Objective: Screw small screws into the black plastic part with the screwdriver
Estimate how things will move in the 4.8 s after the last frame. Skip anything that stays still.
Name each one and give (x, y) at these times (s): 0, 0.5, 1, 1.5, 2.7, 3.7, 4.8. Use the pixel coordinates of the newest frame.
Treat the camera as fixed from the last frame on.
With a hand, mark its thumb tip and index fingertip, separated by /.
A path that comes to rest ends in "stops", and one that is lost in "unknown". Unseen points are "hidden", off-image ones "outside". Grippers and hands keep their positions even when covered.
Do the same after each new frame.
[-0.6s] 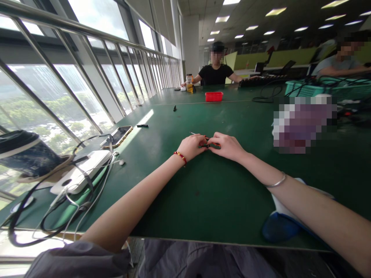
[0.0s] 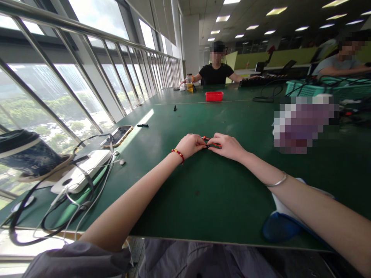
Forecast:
orange and black screwdriver: (207, 139) (208, 141) (208, 140) (207, 139) (208, 140) (212, 130) (213, 127)
black plastic part: (206, 146) (206, 147) (207, 145) (207, 145) (207, 145) (209, 140) (210, 137)
left hand: (205, 146)/(205, 149) (204, 147)/(205, 147) (205, 146)/(206, 146) (202, 145)/(203, 147) (204, 146)/(203, 146) (206, 140)/(208, 139) (206, 139)/(207, 137)
right hand: (210, 148)/(208, 146) (210, 149)/(208, 147) (209, 145)/(208, 146) (209, 146)/(210, 146) (213, 148)/(209, 147) (212, 140)/(211, 138) (214, 137)/(212, 136)

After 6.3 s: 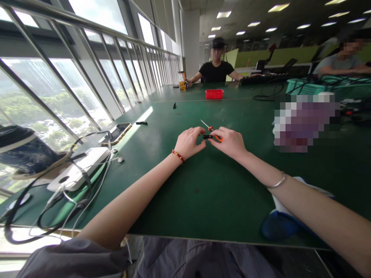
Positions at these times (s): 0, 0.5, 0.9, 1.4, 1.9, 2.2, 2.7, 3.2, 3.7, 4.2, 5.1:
orange and black screwdriver: (212, 130) (224, 117) (213, 122) (214, 123) (214, 123) (214, 124) (211, 123) (219, 122) stops
black plastic part: (208, 137) (206, 144) stops
left hand: (203, 141)/(205, 136) (207, 148)/(206, 145) stops
right hand: (210, 139)/(210, 138) (225, 106)/(227, 111) (210, 107)/(214, 115) (212, 109)/(216, 116) (208, 112)/(213, 112) (206, 110)/(214, 113) (204, 118)/(211, 116) (215, 111)/(218, 116) (216, 112)/(221, 116) (216, 113)/(222, 116) (212, 106)/(219, 114)

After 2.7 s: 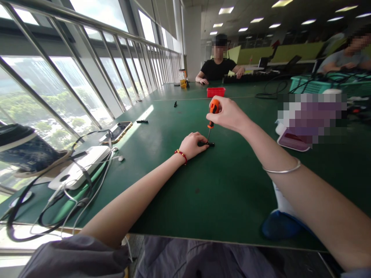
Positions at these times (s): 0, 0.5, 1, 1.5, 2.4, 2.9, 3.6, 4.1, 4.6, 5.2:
orange and black screwdriver: (212, 121) (220, 120) (221, 121) (220, 122) (221, 122) (221, 122) (223, 121) (224, 122) (224, 115) (212, 137)
right hand: (205, 117)/(212, 114) (216, 109)/(219, 114) (217, 111)/(222, 114) (217, 111)/(223, 114) (213, 103)/(220, 113) (215, 112)/(219, 111) (217, 110)/(222, 110) (216, 107)/(224, 112) (221, 107)/(223, 111) (212, 147)/(211, 144)

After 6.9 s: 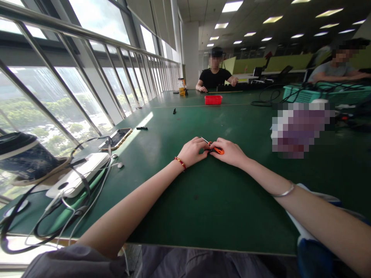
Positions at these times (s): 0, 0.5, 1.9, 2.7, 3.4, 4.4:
orange and black screwdriver: (212, 146) (234, 133) (229, 136) (229, 137) (219, 129) (223, 130)
right hand: (211, 153)/(210, 150) (231, 125)/(236, 128) (226, 129)/(231, 132) (227, 128)/(231, 135) (211, 117)/(221, 124) (220, 120)/(222, 119)

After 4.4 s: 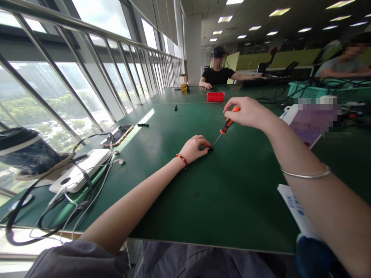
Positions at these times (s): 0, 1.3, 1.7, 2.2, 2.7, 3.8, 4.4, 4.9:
orange and black screwdriver: (225, 127) (214, 124) (211, 143) (214, 144) (213, 142) (214, 140) (228, 131) (225, 133)
black plastic part: (208, 148) (209, 149) (209, 148) (210, 148) (211, 148) (210, 149) (210, 150) (164, 130)
left hand: (208, 149)/(210, 148) (208, 148)/(210, 149) (208, 148)/(210, 148) (210, 148)/(210, 147) (210, 148)/(211, 147) (209, 148)/(209, 146) (210, 154)/(209, 154) (166, 132)/(165, 133)
right hand: (222, 116)/(225, 116) (221, 126)/(213, 127) (213, 150)/(212, 147) (212, 149)/(212, 147) (212, 150)/(212, 148) (214, 144)/(214, 144) (231, 130)/(225, 135) (228, 133)/(223, 137)

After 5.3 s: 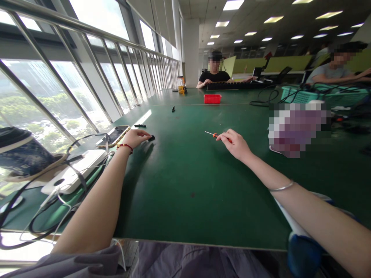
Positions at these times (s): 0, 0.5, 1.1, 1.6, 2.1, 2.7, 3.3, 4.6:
orange and black screwdriver: (219, 137) (217, 138) (217, 138) (224, 130) (232, 134) (233, 134) (221, 128) (224, 130)
black plastic part: (151, 138) (151, 138) (151, 138) (180, 142) (208, 152) stops
left hand: (151, 138)/(149, 137) (152, 137)/(150, 137) (151, 135)/(148, 136) (180, 143)/(180, 142) (209, 154)/(209, 153) (209, 154)/(209, 153) (209, 154)/(209, 153) (206, 154)/(206, 153)
right hand: (221, 137)/(216, 141) (220, 138)/(216, 143) (219, 138)/(216, 143) (223, 131)/(225, 129) (236, 120)/(240, 128) (234, 121)/(240, 128) (217, 110)/(223, 119) (221, 121)/(222, 119)

